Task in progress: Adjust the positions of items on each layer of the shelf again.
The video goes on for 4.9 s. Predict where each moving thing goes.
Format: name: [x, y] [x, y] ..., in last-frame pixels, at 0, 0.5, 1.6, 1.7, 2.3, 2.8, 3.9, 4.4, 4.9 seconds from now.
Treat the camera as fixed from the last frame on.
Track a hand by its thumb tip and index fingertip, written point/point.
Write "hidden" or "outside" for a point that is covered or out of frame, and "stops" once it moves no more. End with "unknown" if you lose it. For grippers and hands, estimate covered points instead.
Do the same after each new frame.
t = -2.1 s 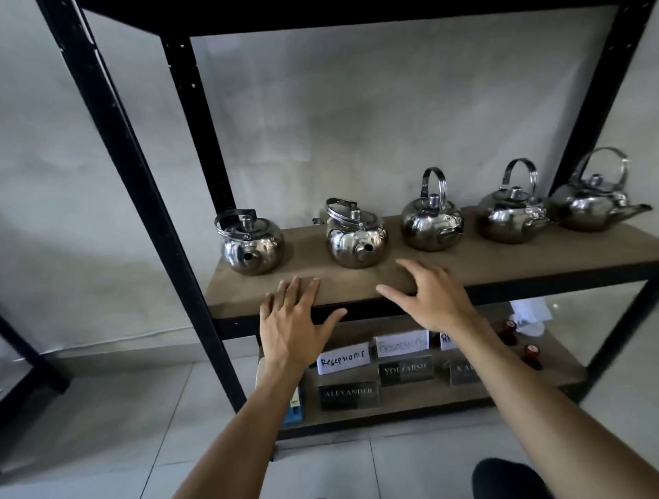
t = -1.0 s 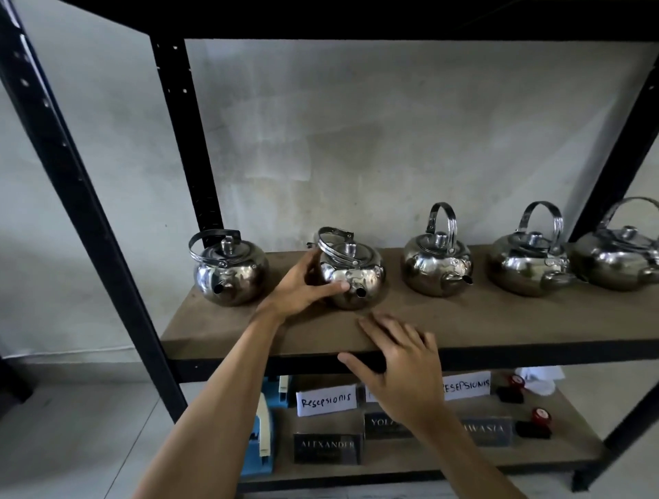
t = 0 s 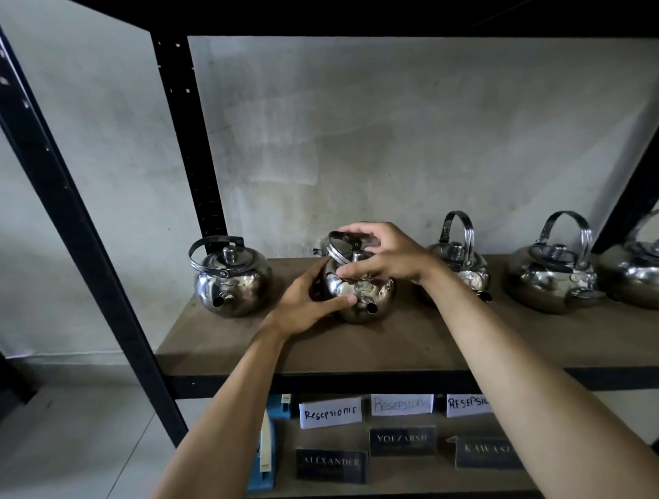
left hand: [353, 299]/[339, 264] [357, 298]/[337, 258] [341, 285]/[332, 260] [341, 283]/[326, 256] [325, 331]/[304, 293] [325, 329]/[307, 298] [325, 330]/[308, 300] [302, 348]/[287, 317] [268, 307]/[171, 272]
right hand: [340, 275]/[339, 234] [353, 267]/[359, 236] [368, 273]/[384, 256] [368, 274]/[386, 255] [346, 287]/[352, 209] [348, 280]/[370, 203] [347, 318]/[393, 252] [342, 356]/[358, 326] [313, 370]/[327, 344]

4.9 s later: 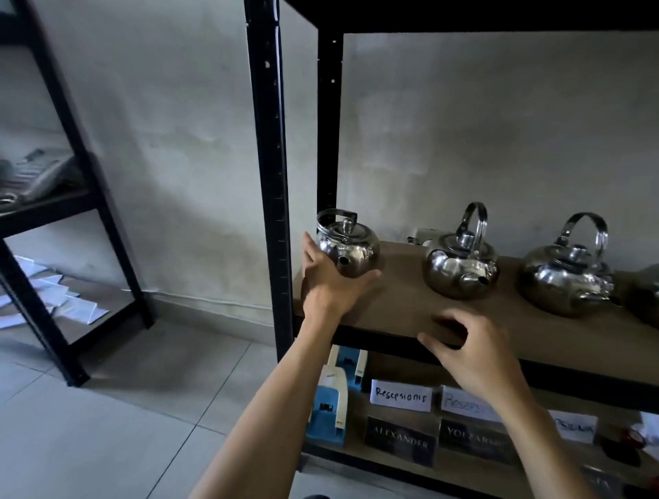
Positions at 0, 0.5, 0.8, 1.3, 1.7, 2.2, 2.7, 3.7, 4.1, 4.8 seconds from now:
left hand: [382, 274]/[304, 232] [371, 268]/[320, 231] [371, 269]/[316, 232] [370, 267]/[318, 231] [370, 267]/[318, 230] [374, 272]/[307, 234] [378, 297]/[312, 267] [376, 299]/[315, 269] [377, 297]/[315, 269] [415, 336]/[380, 302]
right hand: [420, 335]/[432, 316] [372, 278]/[381, 258] [327, 239]/[343, 201] [326, 234]/[338, 204] [337, 231]/[354, 208] [336, 228]/[358, 199] [346, 252]/[364, 230] [343, 253]/[368, 229] [379, 291]/[403, 257] [458, 302]/[502, 240]

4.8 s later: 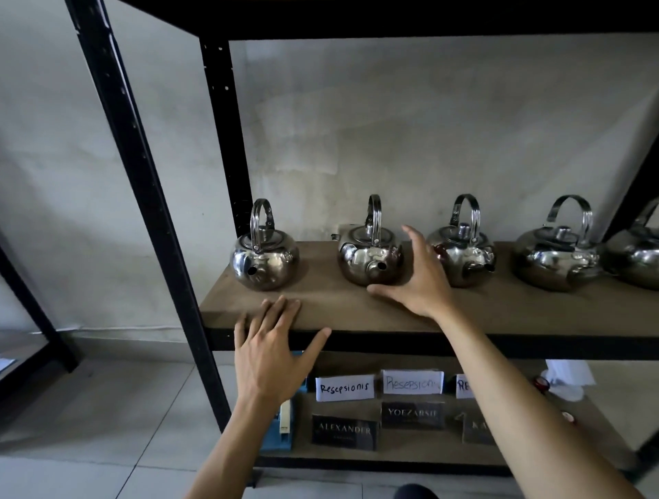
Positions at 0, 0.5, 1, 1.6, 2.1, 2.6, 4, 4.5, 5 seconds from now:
small steel kettle: [371, 255] [359, 257] stops
small steel kettle: [462, 255] [462, 255] [462, 255] [462, 255] [445, 256] [444, 255] [444, 255] [444, 255] hidden
blue and cream hole punch with sticker: [280, 425] [280, 425] [280, 425] [280, 425] [280, 425] [280, 425] [280, 425] [280, 425] [269, 408]
left hand: [325, 329]/[295, 302] [325, 329]/[296, 306] [324, 331]/[295, 304] [325, 332]/[295, 307] [325, 331]/[296, 306] [324, 330]/[296, 304] [315, 334]/[296, 312] [303, 402]/[276, 369] [296, 414]/[247, 406]
right hand: [366, 290]/[399, 227] [347, 288]/[375, 231] [349, 291]/[381, 228] [458, 300]/[499, 263] [439, 287]/[469, 235] [446, 301]/[492, 254] [455, 347]/[478, 315] [413, 389]/[450, 359] [368, 447]/[367, 429]

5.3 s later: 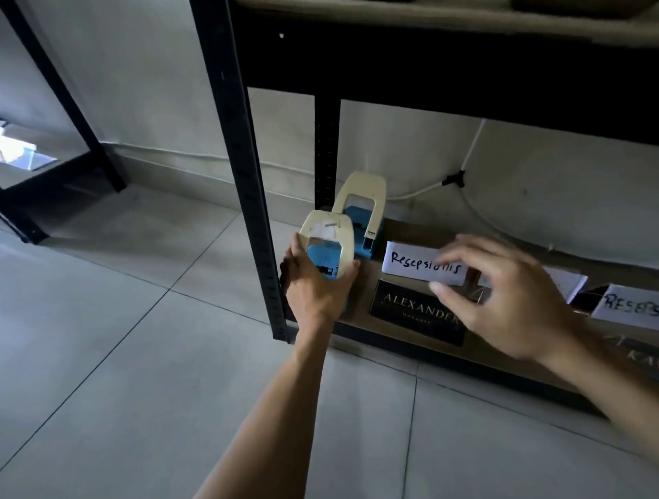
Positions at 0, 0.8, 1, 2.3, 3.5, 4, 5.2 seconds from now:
blue and cream hole punch with sticker: [325, 250] [330, 263] [331, 262] [330, 264] [330, 264] [331, 264] [319, 249]
blue and cream hole punch: [359, 212] [359, 212] [359, 212] [357, 207] [347, 202] stops
left hand: [358, 263]/[295, 234] [366, 302]/[296, 268] [359, 306]/[299, 274] [368, 322]/[296, 307] [359, 313]/[286, 302] [363, 290]/[299, 266] [399, 238]/[380, 213]
right hand: [433, 281]/[436, 267] [350, 246]/[352, 239] [355, 243]/[356, 238] [374, 226]/[376, 170] [361, 219]/[373, 163] [361, 229]/[371, 169] [401, 213]/[401, 182]

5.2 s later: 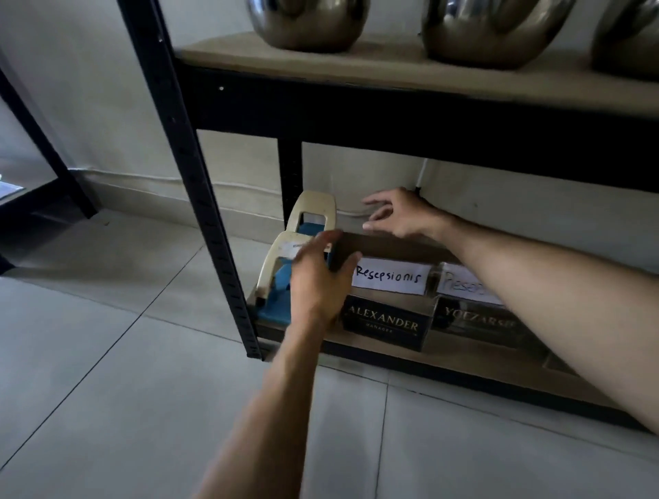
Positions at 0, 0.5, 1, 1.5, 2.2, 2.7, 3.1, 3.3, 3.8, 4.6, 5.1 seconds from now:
white sign with bold handwritten Resepsionis: [389, 276] [389, 276] [391, 275] [391, 275] [388, 283] [385, 280] [385, 280] [400, 283] stops
white sign with thin handwritten Resepsionis: [472, 285] [472, 285] [478, 288] [479, 289] [473, 300] [470, 299] [470, 298] [471, 297] stops
white sign with uppercase RESEPSIONIS: hidden [594, 299] [594, 299] [594, 299] [594, 299] [594, 299] [594, 299] [594, 299] [620, 312] [623, 318] [591, 322]
left hand: [357, 254]/[340, 231] [398, 267]/[397, 243] [391, 271]/[394, 258] [390, 272]/[390, 256] [385, 280]/[387, 266] [382, 276]/[385, 263] [386, 276]/[389, 260] [414, 275]/[413, 258] [480, 284]/[477, 268] [489, 291]/[491, 281] [488, 292]/[490, 283]
right hand: [363, 229]/[362, 200] [456, 264]/[453, 253] [492, 279]/[488, 264] [473, 281]/[470, 267] [466, 293]/[461, 279] [460, 293]/[456, 279] [462, 293]/[456, 277] [476, 283]/[470, 265] [571, 294]/[566, 276] [584, 295]/[576, 288] [553, 299]/[545, 292]

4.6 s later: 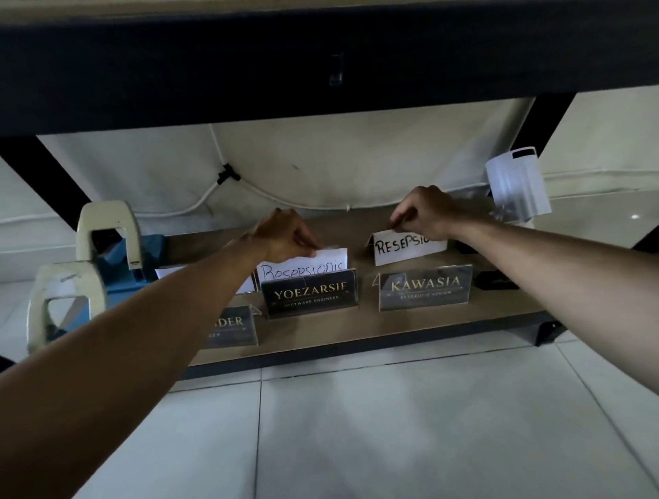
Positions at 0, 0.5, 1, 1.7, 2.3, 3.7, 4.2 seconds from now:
white sign with uppercase RESEPSIONIS: [410, 243] [388, 256] [379, 257] [380, 261] [380, 261] [380, 261] hidden
left hand: [313, 254]/[316, 243] [312, 255]/[316, 245] [276, 248]/[276, 228] [252, 265]/[250, 256] [261, 263]/[260, 255] [223, 308]/[230, 285] [202, 329]/[212, 314]
right hand: [397, 228]/[390, 224] [370, 241]/[363, 237] [355, 250]/[351, 239] [337, 250]/[336, 242] [345, 259]/[346, 246] [308, 257]/[309, 246] [303, 283]/[296, 267]

